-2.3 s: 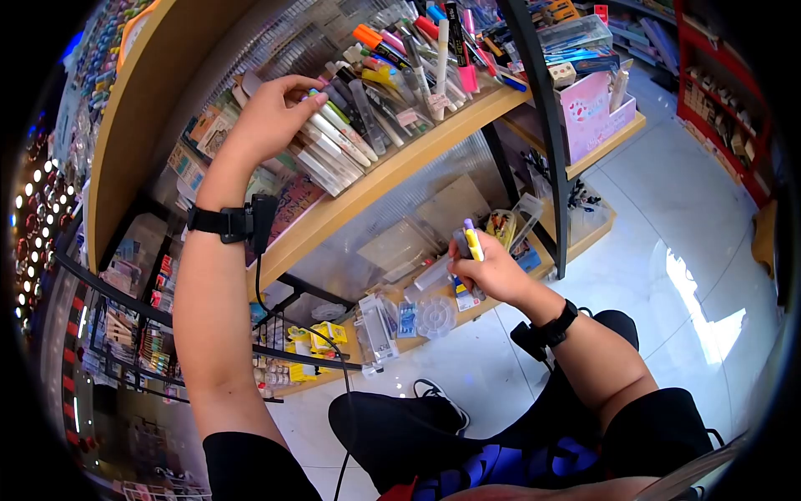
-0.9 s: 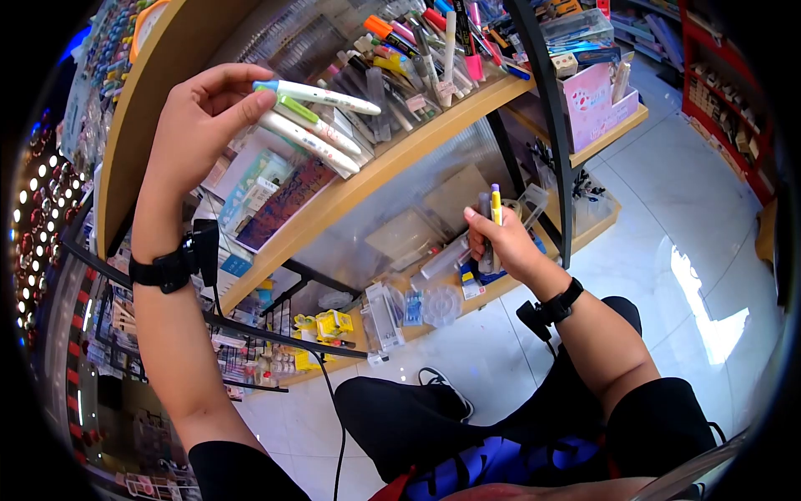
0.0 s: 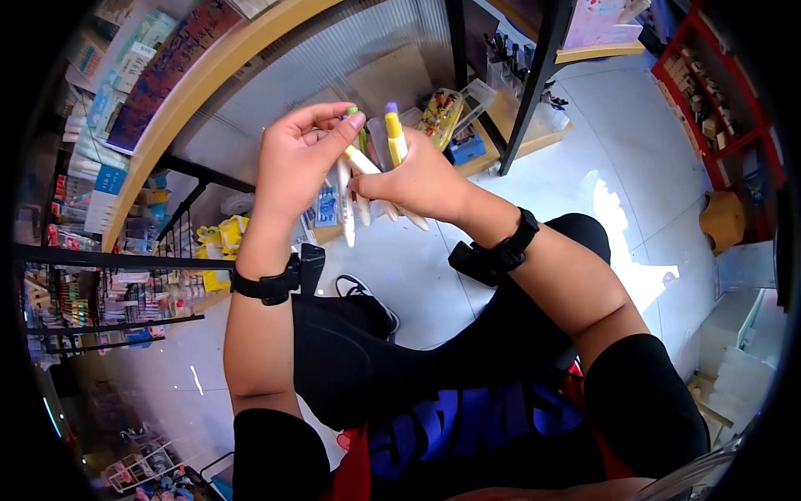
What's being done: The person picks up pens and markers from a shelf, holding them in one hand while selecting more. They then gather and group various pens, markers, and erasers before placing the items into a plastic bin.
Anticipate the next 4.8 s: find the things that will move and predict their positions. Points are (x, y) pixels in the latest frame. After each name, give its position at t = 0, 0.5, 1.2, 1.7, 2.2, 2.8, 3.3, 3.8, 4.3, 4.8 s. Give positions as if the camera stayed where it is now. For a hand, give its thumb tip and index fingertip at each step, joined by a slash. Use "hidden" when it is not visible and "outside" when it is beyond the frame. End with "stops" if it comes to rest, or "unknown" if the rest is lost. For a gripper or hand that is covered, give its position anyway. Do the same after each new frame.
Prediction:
bunch of white pens with colored caps: (390, 163) (329, 198) (308, 190) (301, 196) (295, 190) (269, 207) (268, 244) (252, 243) (250, 240) (254, 246)
clear flower-shaped plastic palette: (356, 202) (356, 202) (356, 202) (356, 202) (356, 202) (356, 202) (356, 202) (356, 202) (364, 202) (382, 252)
left hand: (358, 117)/(355, 105) (292, 160)/(299, 143) (332, 199)/(332, 165) (326, 192)/(334, 173) (321, 183)/(315, 164) (258, 180)/(268, 168) (265, 204)/(267, 201) (260, 248)/(257, 243) (261, 248)/(259, 241) (264, 253)/(264, 246)
right hand: (352, 187)/(357, 162) (323, 204)/(324, 188) (321, 215)/(305, 158) (331, 221)/(286, 146) (347, 138)/(312, 161) (286, 316)/(285, 321) (257, 395)/(252, 366) (360, 213)/(377, 214) (377, 203)/(379, 203) (389, 234)/(390, 230)

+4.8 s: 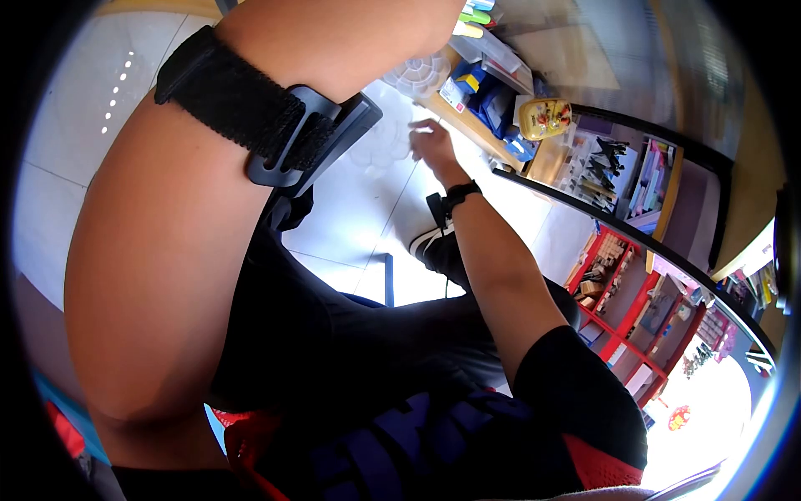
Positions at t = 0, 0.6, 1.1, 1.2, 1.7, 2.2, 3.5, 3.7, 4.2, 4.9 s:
bunch of white pens with colored caps: (471, 18) (511, 42) (511, 70) (506, 72) (409, 99) hidden (354, 148) stops
clear flower-shaped plastic palette: (379, 138) (358, 157) stops
bunch of gray pens: hidden hidden hidden hidden hidden hidden hidden hidden (766, 320) (774, 289)
left hand: (427, 38)/(424, 19) (528, 76)/(529, 41) (522, 98)/(494, 58) (514, 113)/(471, 57) (439, 85)/(423, 68) (410, 80)/(407, 59) (666, 384)/(675, 386) (632, 476)/(643, 500) (677, 485)/(682, 487) unknown
right hand: (410, 132)/(409, 126) (450, 88)/(425, 37) (467, 61)/(458, 36) (463, 65)/(457, 39) (383, 103)/(389, 87) (358, 170)/(361, 155) (537, 71)/(522, 62) (734, 300)/(732, 293) (709, 336)/(708, 333) (704, 324)/(703, 322)

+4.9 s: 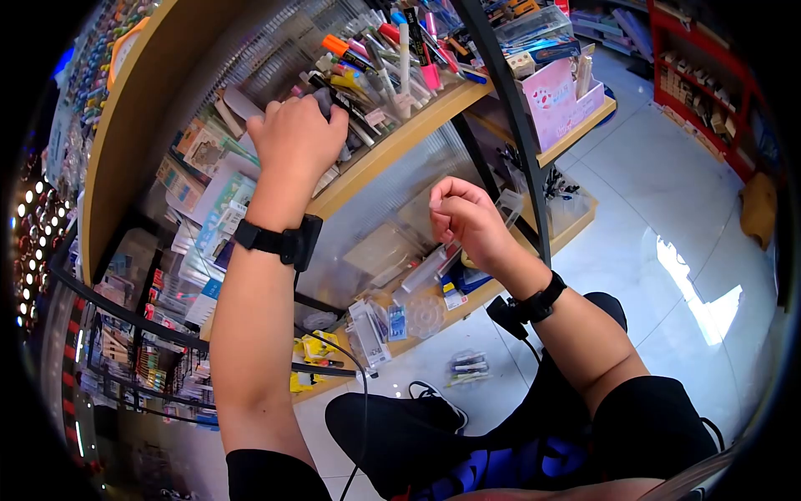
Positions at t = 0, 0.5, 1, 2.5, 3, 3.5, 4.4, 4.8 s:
bunch of gray pens: (328, 110) (384, 192) (419, 217) (460, 194) (419, 250) (437, 229) (456, 208) (408, 242)
left hand: (337, 105)/(310, 113) (389, 180)/(375, 185) (406, 225)/(395, 216) (203, 71)/(204, 61) (397, 255)/(394, 239) (341, 112)/(309, 82) (321, 169)/(324, 160) (375, 218)/(377, 211)
right hand: (437, 198)/(437, 200) (409, 232)/(421, 161) (410, 228)/(395, 196) (428, 197)/(433, 198) (401, 228)/(388, 236) (404, 234)/(400, 207) (427, 194)/(426, 189) (385, 266)/(387, 246)

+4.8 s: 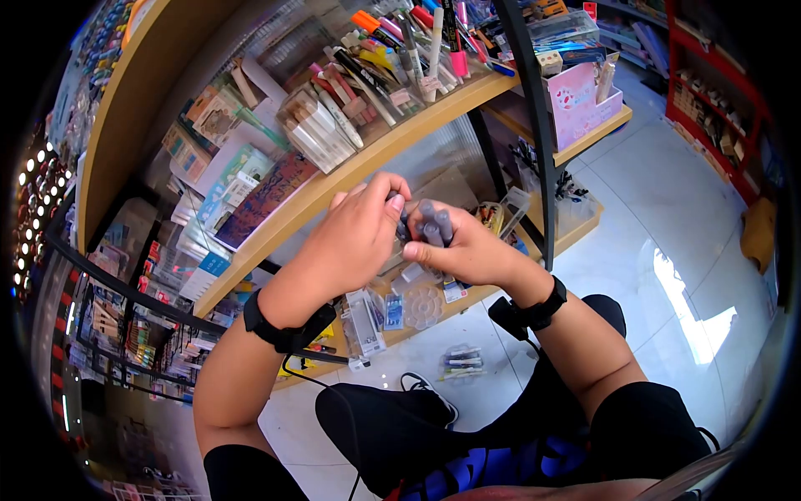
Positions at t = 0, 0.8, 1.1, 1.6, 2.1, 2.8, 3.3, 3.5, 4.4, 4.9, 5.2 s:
bunch of gray pens: (431, 225) (438, 213) (443, 212) (447, 208) (447, 208) (461, 204) (422, 248) (404, 266) (384, 272) (367, 273) (368, 277)
white pen with mint green cap: (338, 119) (338, 119) (338, 119) (338, 119) (350, 128) (327, 138) (397, 309) (392, 298) hidden hidden hidden
left hand: (398, 197)/(400, 191) (334, 124)/(342, 109) (336, 118)/(340, 113) (335, 114)/(341, 105) (328, 113)/(335, 111) (283, 142)/(293, 128) (396, 309)/(399, 281) (394, 279)/(396, 261) (353, 278)/(374, 269) (350, 304)/(357, 286) (366, 296)/(371, 277)
right hand: (405, 248)/(406, 228) (419, 236)/(440, 223) (422, 233)/(443, 221) (425, 231)/(445, 220) (425, 227)/(444, 218) (437, 213)/(458, 200) (414, 267)/(419, 250) (399, 286)/(404, 272) (390, 279)/(390, 255) (393, 273)/(391, 251) (378, 282)/(371, 258)

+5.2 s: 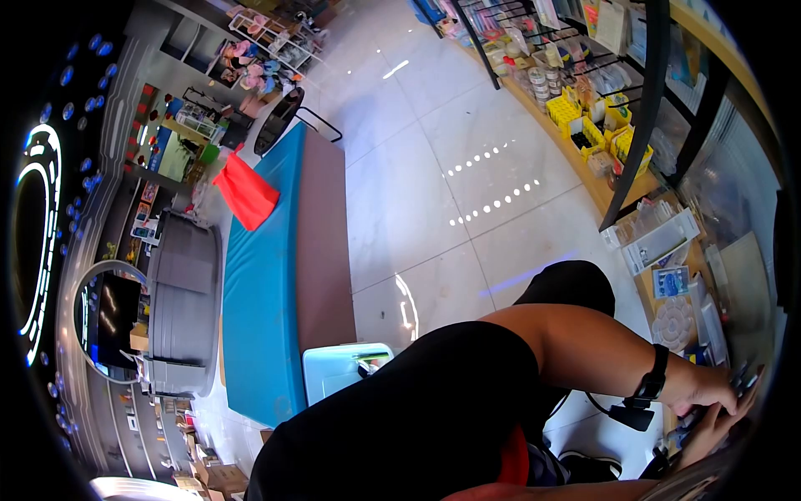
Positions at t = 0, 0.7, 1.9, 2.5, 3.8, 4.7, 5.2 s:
bunch of gray pens: (741, 383) (708, 407) (711, 427) (708, 429) (654, 364) (605, 364) (607, 358)
left hand: (727, 412)/(739, 387) (730, 407)/(728, 408) (694, 470)/(713, 450) (693, 467)/(703, 455) (670, 326)/(678, 301) (659, 325)/(661, 316) (663, 327)/(666, 319)

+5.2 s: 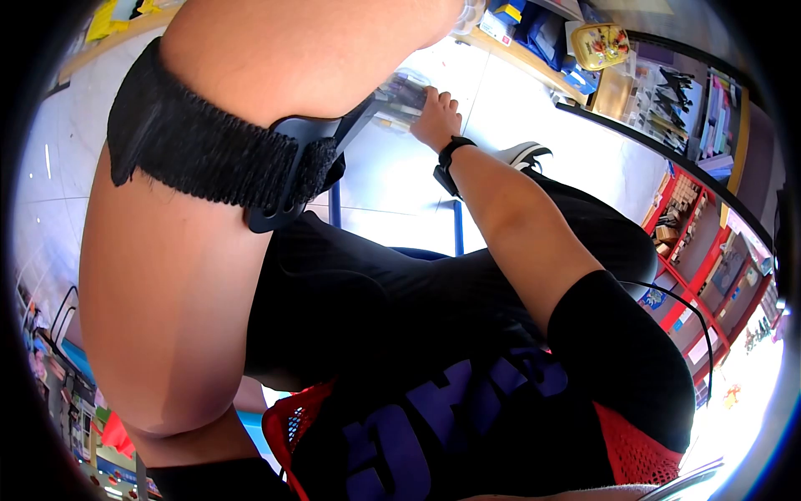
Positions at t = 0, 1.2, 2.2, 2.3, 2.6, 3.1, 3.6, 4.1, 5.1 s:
bunch of gray pens: (400, 98) (417, 111) stops
left hand: (425, 36)/(415, 14) (627, 99)/(602, 70) (714, 173)/(719, 165) (705, 167)/(709, 158) (688, 131)/(691, 121) (686, 97)/(688, 91) (667, 92)/(667, 81) (691, 132)/(686, 118) unknown
right hand: (422, 116)/(430, 91) (756, 151)/(738, 131) (735, 196)/(748, 178) (729, 194)/(743, 170) (723, 200)/(754, 169) (737, 161)/(745, 110) (704, 154)/(733, 96) (709, 213)/(734, 153) (731, 96)/(723, 86)

